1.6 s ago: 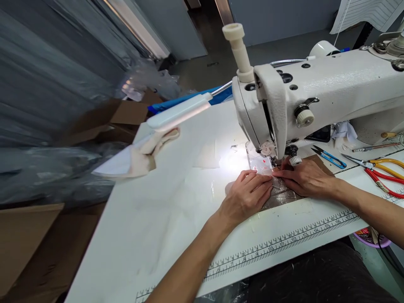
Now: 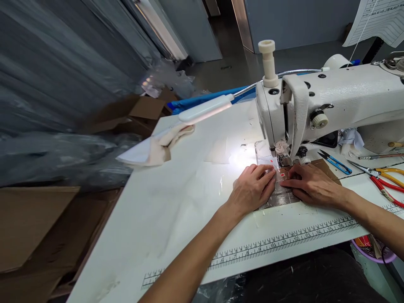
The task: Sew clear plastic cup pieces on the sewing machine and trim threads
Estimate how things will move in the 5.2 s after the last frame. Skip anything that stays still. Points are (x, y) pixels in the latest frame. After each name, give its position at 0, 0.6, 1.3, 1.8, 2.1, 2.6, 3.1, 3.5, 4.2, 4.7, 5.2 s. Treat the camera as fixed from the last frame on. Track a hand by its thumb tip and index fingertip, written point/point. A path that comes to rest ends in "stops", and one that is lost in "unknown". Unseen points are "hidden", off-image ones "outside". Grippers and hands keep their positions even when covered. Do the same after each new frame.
clear plastic cup piece: (278, 184) (277, 180) (275, 176) (275, 172) (277, 172) (278, 175) (282, 184) (283, 182) (279, 178) (276, 175) (272, 170)
left hand: (274, 178)/(278, 173) (276, 174)/(277, 166) (277, 174)/(277, 165) (271, 169)/(273, 165) (276, 175)/(277, 172) (276, 175)/(278, 172) (277, 187)/(280, 187) (278, 191)/(279, 188) (277, 186)/(280, 178) (279, 181)/(278, 172) (280, 180)/(275, 168)
right hand: (290, 187)/(279, 186) (290, 181)/(281, 180) (289, 181)/(277, 177) (290, 181)/(279, 177) (290, 180)/(280, 177) (290, 179)/(280, 177) (291, 180)/(280, 177) (290, 181)/(279, 177) (287, 176)/(279, 172) (287, 176)/(280, 173) unknown

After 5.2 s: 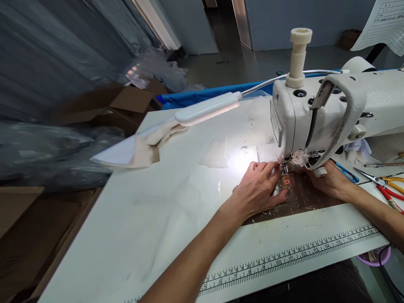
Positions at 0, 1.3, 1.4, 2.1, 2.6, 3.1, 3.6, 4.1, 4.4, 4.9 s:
clear plastic cup piece: (278, 177) (274, 165) (274, 165) (274, 169) (270, 179) (277, 186) (278, 191) (280, 189) (277, 187) (277, 187)
blue thread snips: (345, 172) (345, 172) (345, 172) (345, 172) (343, 172) (340, 163) (311, 185) (296, 172) (280, 174) (280, 170)
left hand: (287, 188)/(280, 174) (285, 181)/(272, 160) (283, 179)/(270, 158) (274, 169)/(270, 166) (269, 165)/(267, 171) (271, 174)/(271, 171) (279, 181)/(275, 171) (281, 178)/(275, 168) (277, 177)/(271, 166) (277, 175)/(270, 166)

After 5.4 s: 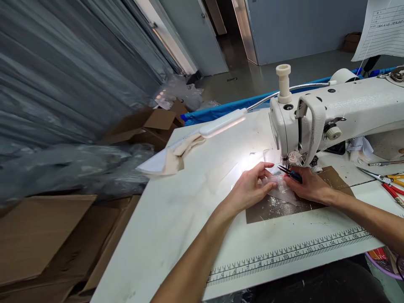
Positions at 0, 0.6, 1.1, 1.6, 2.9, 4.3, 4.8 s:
blue thread snips: (290, 173) (289, 177) (289, 178) hidden (282, 179) (287, 175) (283, 178)
left hand: (277, 183)/(276, 168) (277, 177)/(275, 168) (282, 184)/(277, 166) (282, 181)/(276, 165) (284, 181)/(276, 164) (278, 178)/(267, 160) (281, 181)/(272, 163)

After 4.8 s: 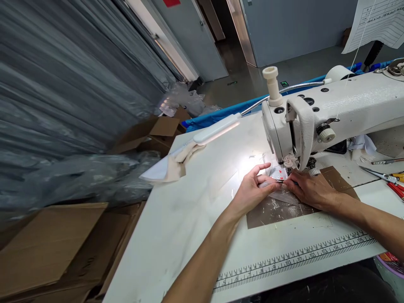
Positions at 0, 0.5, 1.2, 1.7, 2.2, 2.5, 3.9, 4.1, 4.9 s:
clear plastic cup piece: (282, 191) (282, 192) (273, 179) hidden hidden hidden hidden hidden hidden
blue thread snips: (283, 181) (282, 183) (300, 180) (338, 176) (343, 174) (340, 173) (343, 180) stops
clear plastic cup piece: hidden hidden hidden hidden hidden hidden (178, 179) (186, 193) (283, 195)
left hand: (280, 184)/(271, 166) (279, 186)/(271, 166) (264, 174)/(264, 163) unknown
right hand: (285, 182)/(287, 184) (284, 184)/(287, 187) (304, 178)/(312, 185) (336, 177)/(333, 183) (339, 175)/(335, 165) (340, 176)/(332, 163) unknown

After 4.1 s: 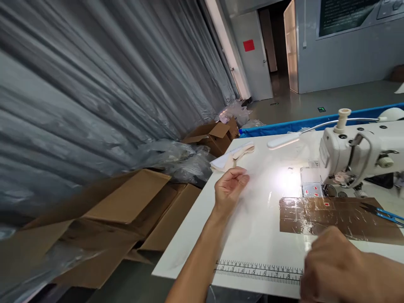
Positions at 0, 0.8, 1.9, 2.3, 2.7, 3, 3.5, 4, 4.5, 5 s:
clear plastic cup piece: (251, 182) (319, 210) (314, 207) (312, 209) (316, 210) (320, 220) (321, 236) (315, 208) (322, 282) (313, 213)
left hand: (248, 179)/(247, 176) (305, 193)/(298, 177) (316, 206)/(305, 194) (310, 194)/(303, 190) (312, 202)/(303, 192) (326, 218)/(312, 222) (332, 228)/(315, 237) (304, 187)/(305, 193) (322, 273)/(319, 257) (299, 198)/(292, 199)
right hand: (303, 280)/(304, 289) (323, 210)/(322, 213) (318, 223)/(320, 208) (321, 207)/(319, 208) (322, 201)/(320, 206) (322, 226)/(322, 220) (329, 211)/(310, 206) (321, 197)/(324, 199) (331, 246)/(308, 201) (327, 202)/(328, 207)

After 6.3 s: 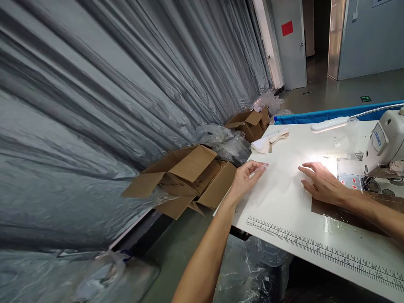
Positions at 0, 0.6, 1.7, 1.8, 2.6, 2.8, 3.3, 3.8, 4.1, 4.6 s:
clear plastic cup piece: (281, 177) (347, 208) (381, 215) (374, 212) (361, 208) (366, 209) (364, 215) (354, 201) (345, 196) (358, 190)
left hand: (267, 167)/(264, 170) (336, 191)/(327, 188) (376, 231)/(382, 215) (371, 232)/(373, 206) (354, 197)/(354, 200) (359, 204)/(358, 210) (360, 202)/(360, 205) (356, 179)/(352, 184) (352, 171)/(353, 171) (356, 194)/(355, 199)
right hand: (302, 180)/(295, 170) (365, 238)/(363, 245) (383, 208)/(375, 208) (382, 205)/(373, 205) (383, 197)/(372, 197) (379, 198)/(370, 204) (366, 205)/(374, 215) (368, 204)/(372, 213) (364, 199)/(360, 196) (379, 197)/(364, 195)

